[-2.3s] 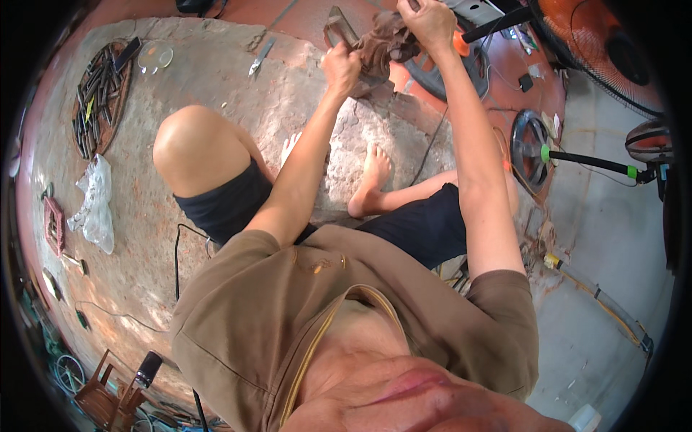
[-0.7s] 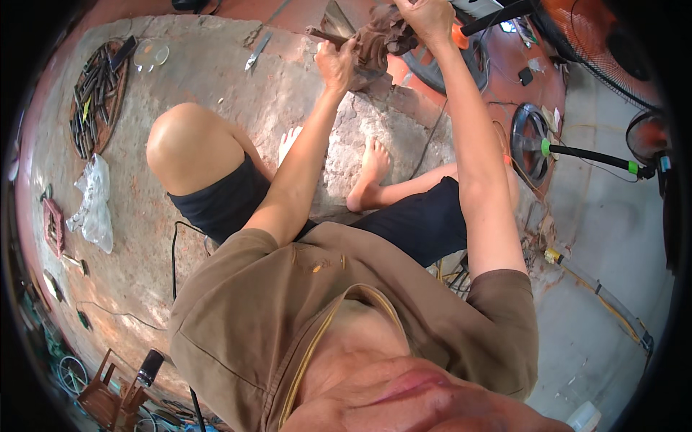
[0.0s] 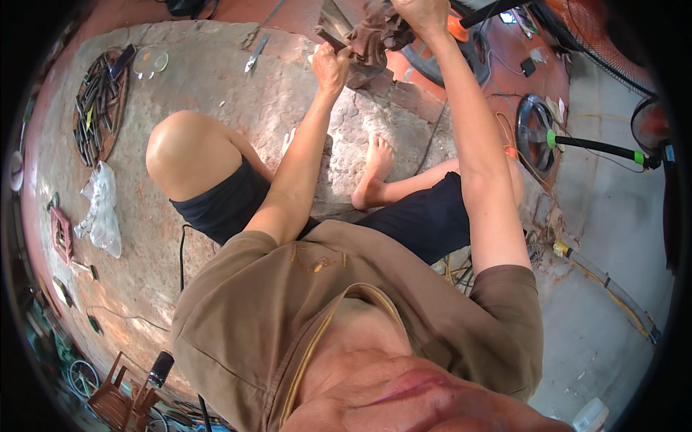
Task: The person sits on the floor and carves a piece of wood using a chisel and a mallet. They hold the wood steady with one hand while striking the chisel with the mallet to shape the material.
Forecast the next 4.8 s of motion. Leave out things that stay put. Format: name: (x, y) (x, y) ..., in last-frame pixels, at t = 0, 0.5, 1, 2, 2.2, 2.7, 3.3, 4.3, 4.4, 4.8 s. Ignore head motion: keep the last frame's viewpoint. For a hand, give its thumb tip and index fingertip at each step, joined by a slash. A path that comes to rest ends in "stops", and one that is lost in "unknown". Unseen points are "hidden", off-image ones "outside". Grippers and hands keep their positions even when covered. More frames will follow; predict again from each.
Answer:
wood carving chisel with brown handle: (335, 42) (340, 46) (347, 42) (344, 63) (346, 44) (351, 47) (325, 55) (310, 2) outside outside
left hand: (349, 49)/(341, 49) (355, 46)/(350, 45) (365, 46)/(358, 46) (356, 65)/(349, 66) (367, 45)/(360, 44) (364, 58)/(358, 58) (350, 55)/(347, 55) outside outside outside

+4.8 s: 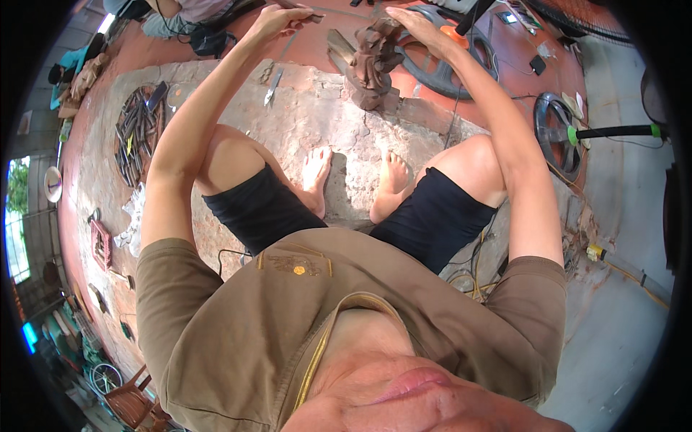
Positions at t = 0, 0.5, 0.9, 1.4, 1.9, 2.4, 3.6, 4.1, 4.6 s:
wood carving chisel with brown handle: (297, 10) (325, 7) (335, 11) (340, 4) (345, 8) (356, 9) (367, 6) (347, 10) (348, 10)
left hand: (311, 8)/(313, 11) (330, 3)/(331, 6) (339, 6)/(341, 10) (358, 16)/(358, 18) (368, 13)/(370, 19) (378, 23)/(376, 24) (380, 23)/(372, 19) (373, 19)/(373, 21) (367, 19)/(359, 19)
right hand: (395, 10)/(386, 9) (399, 16)/(392, 8) (396, 27)/(394, 11) (390, 21)/(393, 14) (387, 19)/(389, 16) (388, 21)/(390, 17) (390, 19)/(392, 13) (384, 21)/(390, 13) (377, 16)/(388, 10)

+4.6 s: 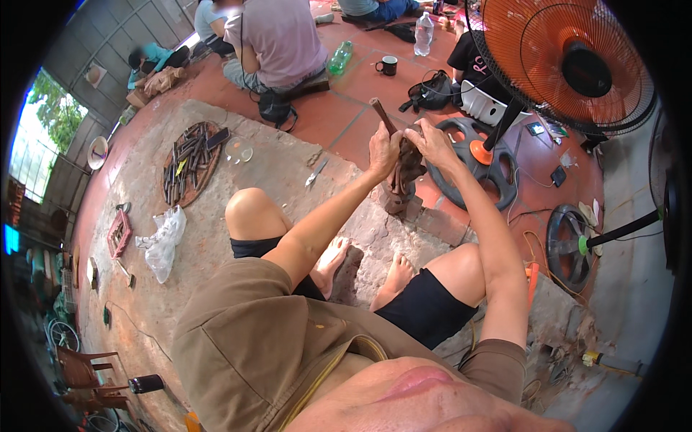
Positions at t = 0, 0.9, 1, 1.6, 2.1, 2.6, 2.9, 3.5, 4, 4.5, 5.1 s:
wood carving chisel with brown handle: (386, 120) (377, 126) (375, 126) (381, 127) (381, 132) (374, 134) (380, 134) (382, 159) (387, 157) (399, 151) (383, 145)
left hand: (400, 131)/(394, 129) (399, 133)/(398, 131) (400, 133)/(399, 131) (403, 140)/(401, 138) (399, 145)/(398, 142) (398, 147)/(397, 145) (401, 144)/(400, 142) (403, 165)/(397, 165) (405, 165)/(397, 163) (408, 163)/(400, 163) (404, 158)/(397, 157)
right hand: (407, 131)/(418, 125) (406, 131)/(411, 123) (406, 130)/(411, 124) (408, 132)/(412, 130) (405, 133)/(408, 129) (411, 133)/(403, 120) (410, 131)/(400, 118) (406, 133)/(397, 119) (408, 132)/(402, 126) stops

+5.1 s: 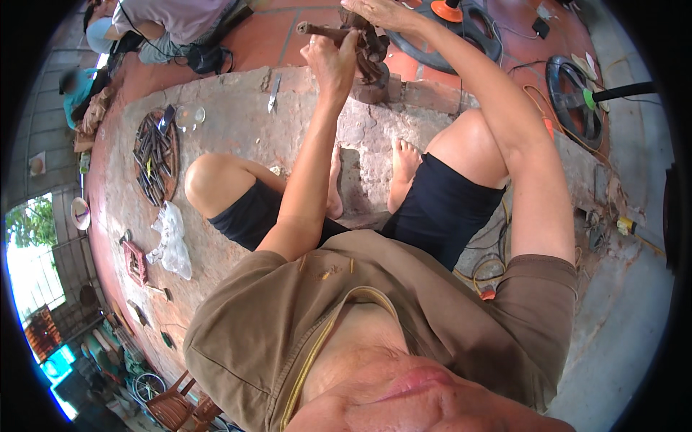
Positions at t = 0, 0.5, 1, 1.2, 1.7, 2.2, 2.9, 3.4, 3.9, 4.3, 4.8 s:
wood carving chisel with brown handle: (328, 32) (317, 56) (317, 55) (327, 46) (317, 54) (318, 52) (324, 59) (325, 51) (331, 52) (321, 56) (328, 51)
left hand: (358, 36)/(350, 38) (354, 47)/(350, 51) (347, 48)/(344, 53) (349, 42)/(345, 43) (345, 39)/(341, 43) (342, 38)/(339, 44) (346, 49)/(344, 55) (346, 43)/(345, 47) (354, 42)/(353, 47) (344, 48)/(340, 49) (355, 45)/(348, 38)

